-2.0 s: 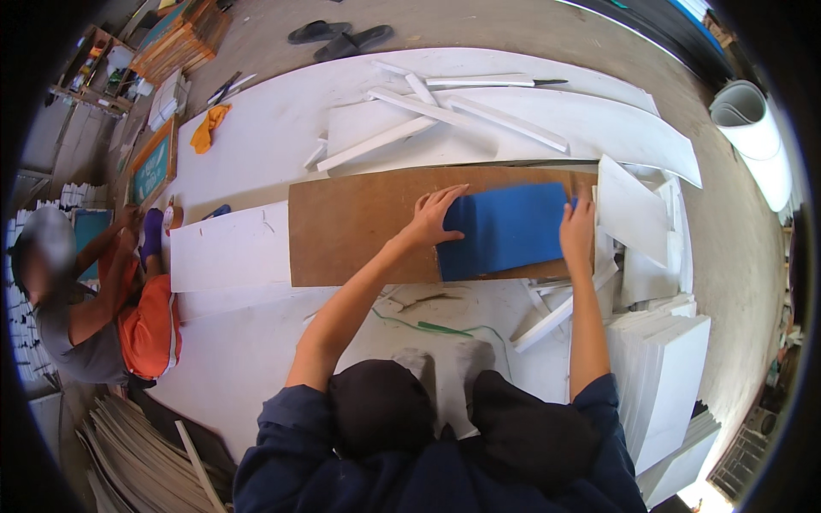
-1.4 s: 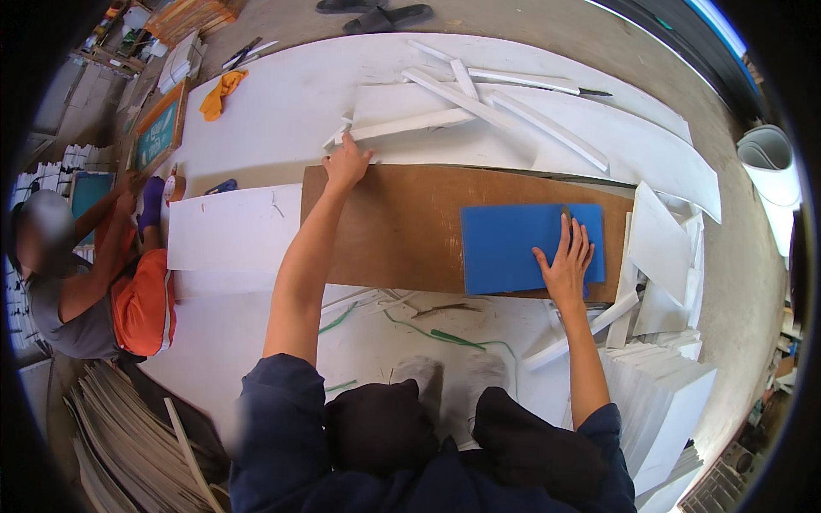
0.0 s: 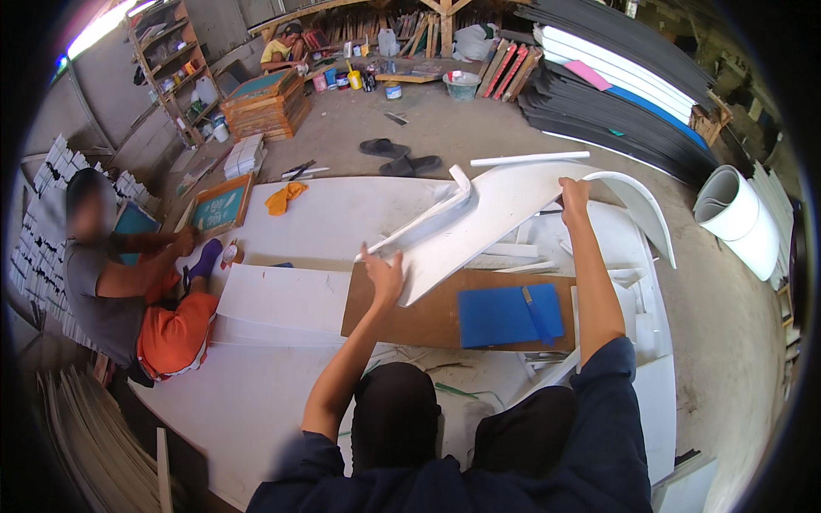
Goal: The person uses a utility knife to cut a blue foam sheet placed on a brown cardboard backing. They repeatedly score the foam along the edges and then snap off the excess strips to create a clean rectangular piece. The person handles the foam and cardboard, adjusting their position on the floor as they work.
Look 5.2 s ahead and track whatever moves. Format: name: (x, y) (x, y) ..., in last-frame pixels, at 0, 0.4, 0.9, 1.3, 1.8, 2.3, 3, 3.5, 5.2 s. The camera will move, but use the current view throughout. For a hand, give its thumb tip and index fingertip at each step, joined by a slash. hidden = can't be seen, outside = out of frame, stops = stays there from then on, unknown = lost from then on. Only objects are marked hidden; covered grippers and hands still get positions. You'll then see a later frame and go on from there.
long white foam sheet: (532, 192) (540, 189) (568, 171) (562, 162) (546, 154) (535, 155) (535, 129) (530, 148) (543, 197)
L-shaped white foam strip: (430, 215) (442, 217) (486, 294) stops
left hand: (400, 253)/(362, 243) (449, 246)/(427, 231) (507, 205)/(486, 197) (508, 131)/(501, 138) (516, 192)/(504, 178) (482, 138)/(478, 124) (500, 142)/(503, 129) (504, 174)/(507, 166) (435, 229)/(437, 229)
right hand: (558, 181)/(568, 182) (585, 185)/(598, 188) (625, 172)/(636, 154) (646, 166)/(645, 148) (646, 162)/(632, 165) (641, 153)/(639, 149) (576, 222)/(567, 181) (639, 240)/(662, 241) (625, 234)/(632, 229)

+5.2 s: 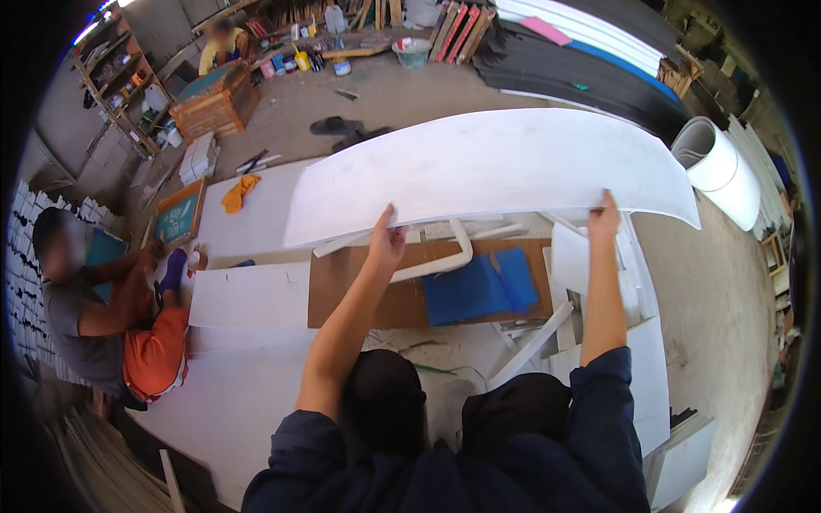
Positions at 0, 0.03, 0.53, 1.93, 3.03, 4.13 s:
blue foam rectangle: (478, 286) (478, 286) (478, 286) (489, 282) (481, 252) (489, 240)
long white foam sheet: (494, 163) (490, 170) (455, 239) (430, 222) stops
blue utility knife: (505, 282) (505, 282) (505, 282) (564, 269) stops
L-shaped white foam strip: (443, 264) (443, 264) (443, 264) (378, 276) (389, 271) (363, 198)
left hand: (380, 210)/(383, 209) (389, 212)/(392, 212) (413, 270)/(407, 272) (377, 277)/(377, 280) (326, 281)/(323, 281) (284, 260)/(282, 259)
right hand: (586, 194)/(593, 188) (575, 199)/(581, 193) (499, 286)/(509, 275) (557, 274)/(566, 264) (551, 262)/(556, 260) (550, 254)/(553, 253)

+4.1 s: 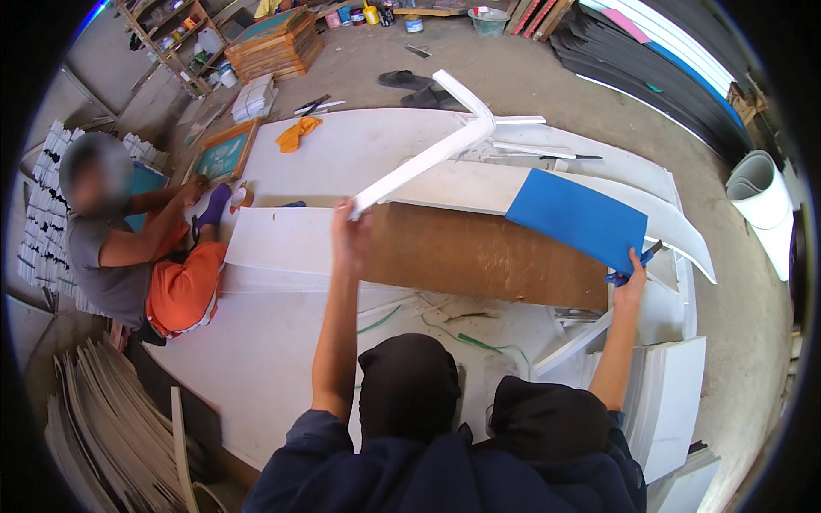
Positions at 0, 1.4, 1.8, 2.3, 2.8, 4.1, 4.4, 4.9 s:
blue foam rectangle: (580, 218) (512, 244) (504, 239) (445, 249) (444, 251) (430, 253) stops
long white foam sheet: (513, 187) (537, 197) (507, 197) (495, 220) (510, 229) stops
blue utility knife: (640, 262) (578, 243) (561, 219) (502, 227) (499, 227) (489, 231) stops
L-shaped white foam strip: (446, 147) (426, 187) stops
left hand: (350, 202)/(347, 201) (394, 262)/(385, 250) (405, 255)/(388, 242) (355, 277)/(348, 269) (372, 267)/(365, 253) (382, 281)/(368, 254) (379, 284)/(366, 254) (375, 284)/(364, 254)
right hand: (629, 248)/(630, 247) (562, 251)/(580, 233) (543, 239)/(567, 211) (485, 253)/(508, 213) (484, 251)/(508, 213) (473, 260)/(495, 223) (479, 256)/(499, 226) (488, 250)/(501, 227)

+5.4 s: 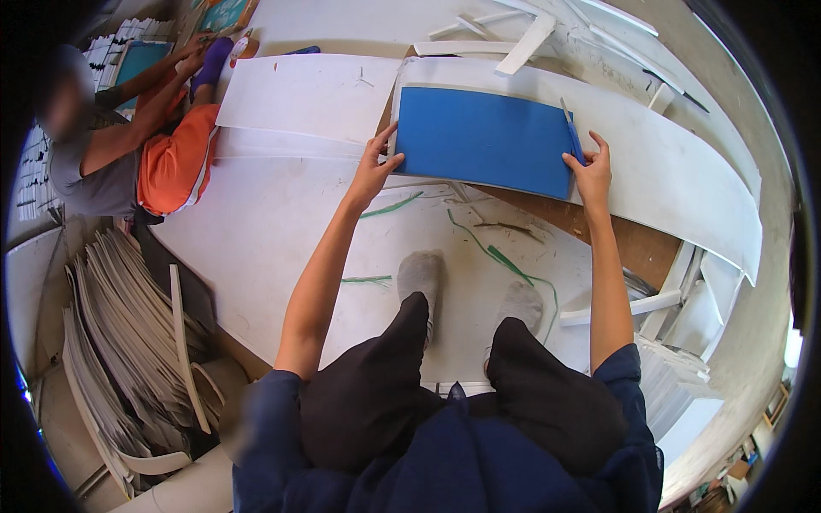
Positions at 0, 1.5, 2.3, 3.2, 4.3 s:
blue utility knife: (573, 135) (573, 135) (580, 138) (580, 140) (590, 144)
left hand: (406, 156)/(396, 124) (506, 193)/(512, 136) (516, 196)/(519, 138) (422, 160)/(396, 138) (554, 175)/(557, 125)
right hand: (565, 155)/(591, 134) (564, 157)/(590, 135) (559, 161)/(587, 135) (559, 160)/(586, 136) (595, 156)/(585, 181)

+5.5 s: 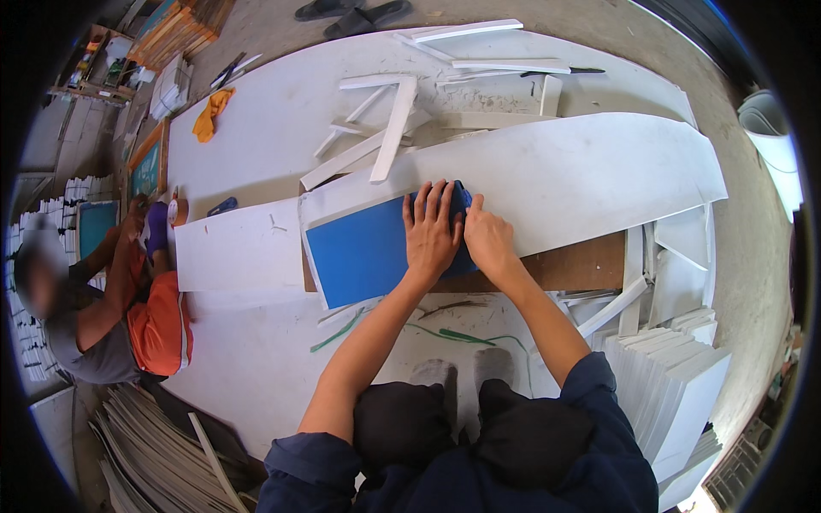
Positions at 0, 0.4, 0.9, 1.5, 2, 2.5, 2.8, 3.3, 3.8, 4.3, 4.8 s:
blue utility knife: (467, 199) (471, 213) (492, 285) (508, 207) (507, 217) (467, 196) (465, 192) (489, 267) (479, 198) (466, 190) (487, 266)
right hand: (469, 220)/(480, 209) (474, 231)/(484, 227) (492, 300)/(499, 299) (520, 222)/(514, 233) (509, 231)/(507, 241) (471, 212)/(480, 204) (470, 211)/(479, 201) (496, 283)/(497, 274) (485, 218)/(492, 210) (470, 209)/(479, 202) (488, 276)/(495, 274)

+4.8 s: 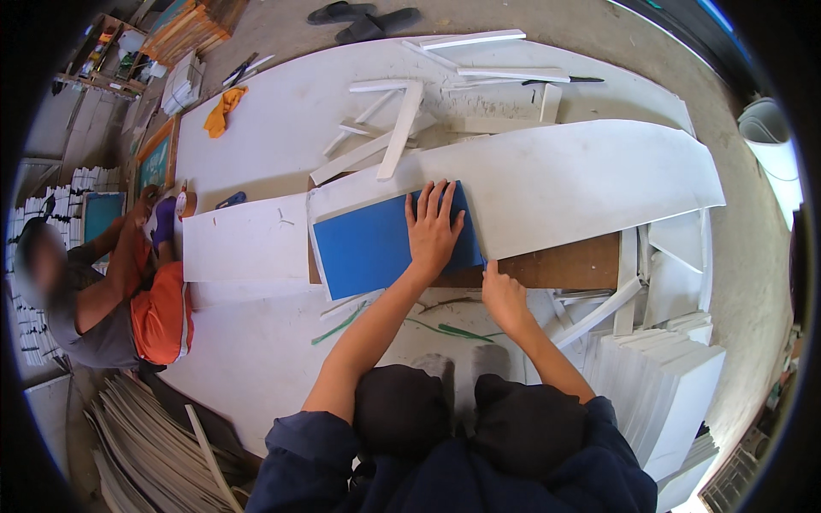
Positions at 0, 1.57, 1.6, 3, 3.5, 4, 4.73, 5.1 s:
blue foam rectangle: (396, 239) (397, 238) (398, 239) (395, 239) (400, 238) (402, 234) (398, 264) (397, 264)
long white foam sheet: (526, 190) (526, 190) (526, 190) (526, 190) (526, 190) (530, 194) (517, 223) (510, 223)
blue utility knife: (485, 264) (467, 203) (470, 211) (472, 220) (491, 275) (581, 258) (598, 272) (492, 242)
left hand: (459, 214)/(452, 184) (461, 213)/(452, 184) (462, 213)/(452, 185) (459, 214)/(452, 186) (459, 210)/(453, 184) (356, 250)/(310, 246) (357, 279)/(307, 271) (357, 280)/(313, 272)
right hand: (486, 274)/(492, 272) (473, 220)/(480, 214) (475, 226)/(482, 221) (477, 232)/(483, 229) (491, 285)/(499, 285) (573, 238)/(584, 243) (587, 264)/(604, 261) (475, 256)/(487, 246)

